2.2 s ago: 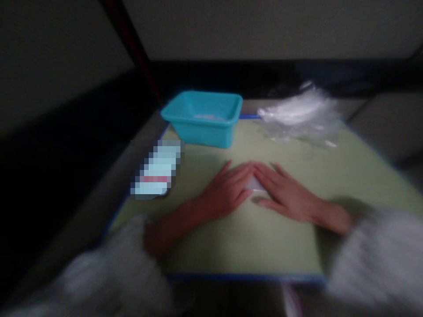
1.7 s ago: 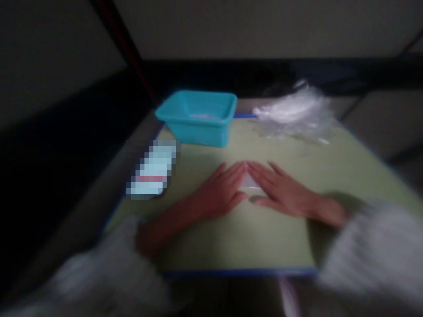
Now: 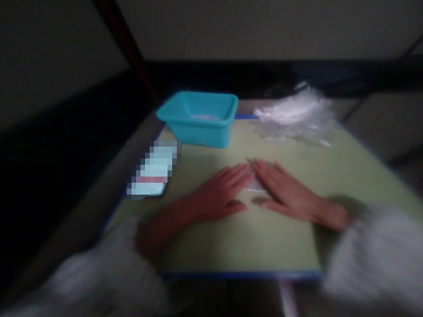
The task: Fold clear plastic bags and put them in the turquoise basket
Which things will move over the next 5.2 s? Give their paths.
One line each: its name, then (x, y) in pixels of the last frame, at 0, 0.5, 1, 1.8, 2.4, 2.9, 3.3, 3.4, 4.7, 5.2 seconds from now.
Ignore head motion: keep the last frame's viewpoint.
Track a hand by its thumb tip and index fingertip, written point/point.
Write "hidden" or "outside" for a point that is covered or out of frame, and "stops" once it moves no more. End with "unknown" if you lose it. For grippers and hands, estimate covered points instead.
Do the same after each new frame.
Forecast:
small folded clear plastic bag: (253, 180) (249, 178) (250, 177) (251, 177) (256, 181) (257, 183) (256, 186) (257, 186) (236, 170) (237, 171)
left hand: (248, 209)/(254, 177) (242, 212)/(253, 184) (239, 211)/(250, 181) (240, 198)/(248, 181) (244, 180)/(239, 185) (247, 183)/(249, 171) (247, 188)/(252, 179) (247, 190)/(252, 179) (204, 137)/(202, 138) (199, 130)/(195, 135)
right hand: (260, 207)/(255, 167) (259, 213)/(249, 175) (260, 210)/(250, 173) (262, 193)/(260, 195) (268, 181)/(269, 171) (263, 182)/(257, 179) (259, 188)/(255, 183) (260, 189)/(255, 182) (236, 171)/(232, 160) (238, 170)/(232, 161)

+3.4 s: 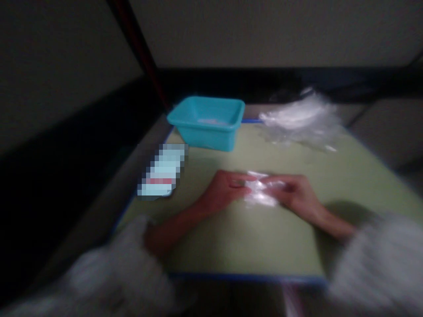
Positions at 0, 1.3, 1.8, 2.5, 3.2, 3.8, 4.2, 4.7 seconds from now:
small folded clear plastic bag: (262, 189) (241, 173) (243, 174) (284, 137) (283, 140) (269, 157) (263, 163) (259, 164)
turquoise plastic basket: (208, 123) (208, 123) (211, 123) (262, 147) (266, 156) stops
left hand: (252, 192)/(257, 182) (211, 140)/(208, 141) (206, 133)/(202, 138) (225, 153)/(227, 150) (227, 157)/(230, 155) unknown
right hand: (265, 192)/(260, 185) (241, 174)/(237, 163) (243, 173)/(237, 164) (289, 133)/(279, 123) (284, 135)/(279, 132) (275, 153)/(262, 152) (285, 166)/(251, 154) (279, 165)/(245, 146)

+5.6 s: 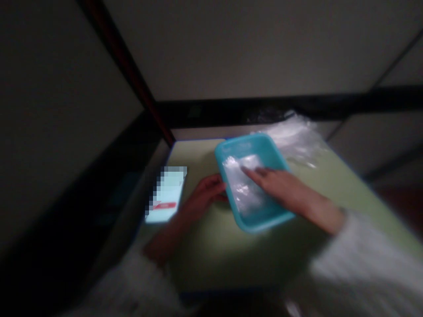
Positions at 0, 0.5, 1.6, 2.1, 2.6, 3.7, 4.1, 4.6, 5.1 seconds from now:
small folded clear plastic bag: (251, 189) (249, 190) (250, 190) (249, 190) (249, 190) (209, 151) stops
turquoise plastic basket: (255, 181) (256, 182) (256, 183) (255, 182) (254, 181) (204, 149) stops
left hand: (228, 185)/(231, 182) (228, 186)/(229, 185) (225, 183)/(229, 180) (225, 183)/(227, 182) (226, 183)/(227, 182) (194, 154)/(192, 160) (208, 168)/(206, 172) (241, 188)/(239, 193) (236, 187)/(233, 181)
right hand: (269, 181)/(244, 171) (264, 190)/(261, 193) (272, 177)/(266, 183) (264, 196)/(253, 199) (267, 190)/(259, 194) (275, 158)/(273, 153) (274, 158)/(275, 153) (271, 153)/(273, 149) (266, 169)/(262, 157)

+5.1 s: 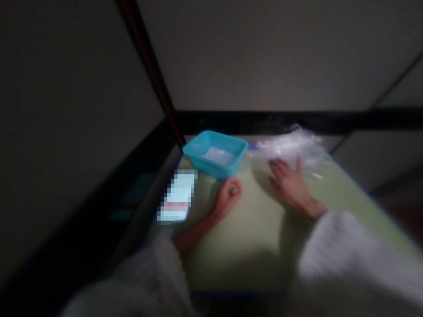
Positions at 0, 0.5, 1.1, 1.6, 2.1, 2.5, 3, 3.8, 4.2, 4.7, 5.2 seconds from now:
large clear plastic bag: (272, 172) (268, 208) (267, 221) (256, 226) (260, 233) (260, 225) (259, 229) stops
left hand: (242, 192)/(239, 186) (241, 200)/(247, 198) (248, 208)/(247, 210) (242, 203)/(238, 203) (243, 227)/(249, 202) (240, 200)/(239, 193) (230, 198)/(237, 191) (236, 198)/(238, 194) (230, 193)/(231, 184) (238, 198)/(242, 188) (263, 243)/(258, 240)
right hand: (271, 177)/(267, 165) (263, 216)/(251, 203) (289, 188)/(283, 175) (278, 192)/(277, 177) (273, 198)/(270, 185) (282, 185)/(281, 175) (257, 251)/(239, 233) (268, 200)/(272, 197) (264, 206)/(269, 204) (265, 208)/(270, 208) (266, 213)/(270, 201)

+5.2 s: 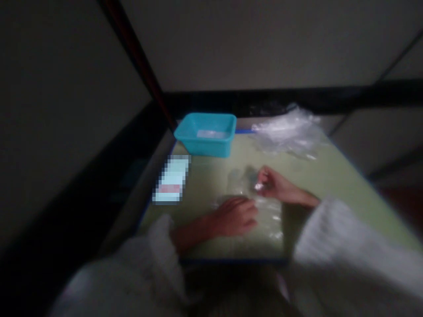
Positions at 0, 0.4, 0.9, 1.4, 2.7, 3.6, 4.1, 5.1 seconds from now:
large clear plastic bag: (250, 210) (253, 206) (249, 204) (247, 199) stops
left hand: (255, 221)/(250, 219) (256, 223)/(251, 219) (255, 220)/(268, 218) (247, 199)/(249, 200) (227, 172)/(231, 157) (246, 189)/(248, 172) (245, 186)/(245, 172) (239, 188)/(239, 171)
right hand: (258, 194)/(262, 183) (276, 176)/(273, 164) (267, 182)/(255, 174) (266, 187)/(256, 184) (249, 215)/(239, 207) (248, 186)/(246, 167) (248, 180)/(247, 161) (248, 180)/(246, 161)

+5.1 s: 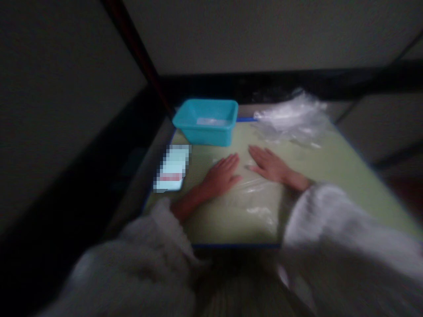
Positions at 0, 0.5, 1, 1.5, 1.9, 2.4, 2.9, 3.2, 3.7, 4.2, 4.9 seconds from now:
left hand: (240, 177)/(240, 161) (240, 178)/(241, 161) (236, 173)/(236, 156) (249, 180)/(246, 161) (237, 176)/(236, 159) (231, 174)/(230, 157) (255, 185)/(252, 164) (260, 193)/(256, 170) (242, 187)/(241, 165) (231, 184)/(231, 160) (242, 184)/(240, 158)
right hand: (249, 170)/(247, 151) (257, 166)/(253, 149) (264, 159)/(258, 144) (256, 166)/(250, 152) (255, 166)/(249, 152) (270, 174)/(267, 152) (261, 197)/(259, 166) (261, 200)/(261, 165) (263, 200)/(262, 165) (265, 215)/(258, 170) (271, 224)/(258, 174)

